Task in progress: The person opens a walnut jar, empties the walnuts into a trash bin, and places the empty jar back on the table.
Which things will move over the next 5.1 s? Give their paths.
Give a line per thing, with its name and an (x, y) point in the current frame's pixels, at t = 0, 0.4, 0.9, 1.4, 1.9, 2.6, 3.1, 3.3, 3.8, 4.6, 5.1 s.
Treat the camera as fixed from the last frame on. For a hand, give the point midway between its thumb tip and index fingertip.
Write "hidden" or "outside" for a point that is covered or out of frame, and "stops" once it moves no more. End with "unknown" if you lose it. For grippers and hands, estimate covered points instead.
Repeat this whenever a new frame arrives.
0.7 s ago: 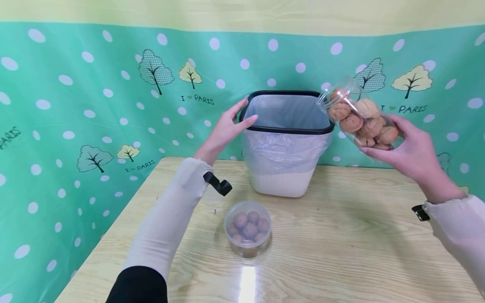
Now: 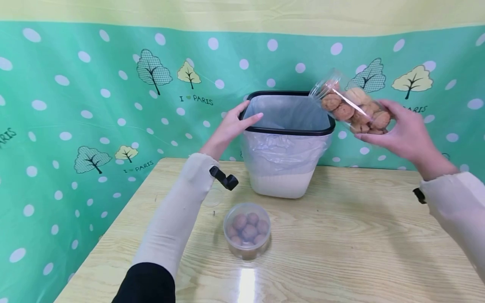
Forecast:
tall clear plastic jar: (351, 105) (348, 100) (344, 94) (341, 92) (341, 91) (340, 92) (339, 91) (340, 91) (338, 91) stops
bunch of walnuts: (356, 110) (352, 105) (349, 98) (346, 95) (344, 94) (341, 93) (339, 93) (339, 92) (337, 93) stops
right hand: (364, 119) (360, 115) (359, 104) (358, 96) (357, 96) (358, 93) (358, 90) stops

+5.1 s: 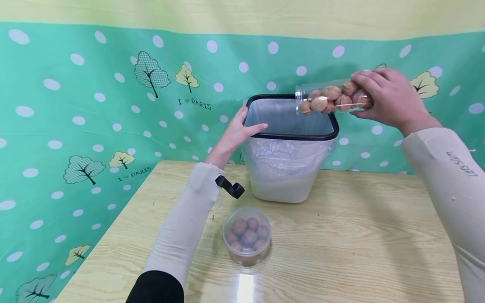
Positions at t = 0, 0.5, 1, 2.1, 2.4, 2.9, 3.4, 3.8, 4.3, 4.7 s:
bunch of walnuts: (333, 99) (332, 100) (329, 102) (332, 104) (332, 103) (328, 104) (322, 107) stops

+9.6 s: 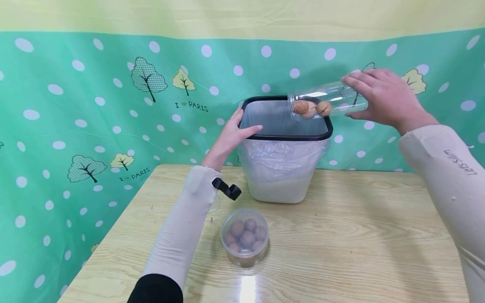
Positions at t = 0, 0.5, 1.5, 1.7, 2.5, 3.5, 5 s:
bunch of walnuts: (311, 109) (312, 109) (309, 111) (309, 111) (303, 110) (299, 112) (298, 116)

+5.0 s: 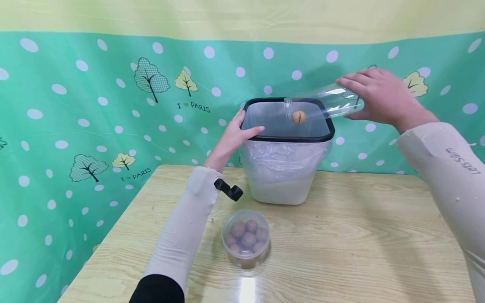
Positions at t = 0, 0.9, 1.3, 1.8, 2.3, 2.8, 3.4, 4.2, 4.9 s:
tall clear plastic jar: (324, 103) (322, 105) (326, 103) (325, 101) (330, 102) (339, 98) (356, 103) (372, 128) (363, 144)
right hand: (342, 99) (339, 99) (343, 98) (343, 97) (343, 99) (357, 99) (371, 114) (368, 139) (357, 158)

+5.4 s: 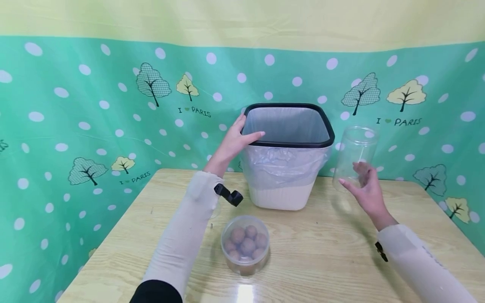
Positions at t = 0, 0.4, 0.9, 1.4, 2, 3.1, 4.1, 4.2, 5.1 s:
tall clear plastic jar: (354, 160) (350, 166) (346, 170) (343, 177) stops
right hand: (351, 170) (349, 175) (346, 180) (343, 187) (344, 192) (353, 189) (288, 214) (285, 215) (264, 228)

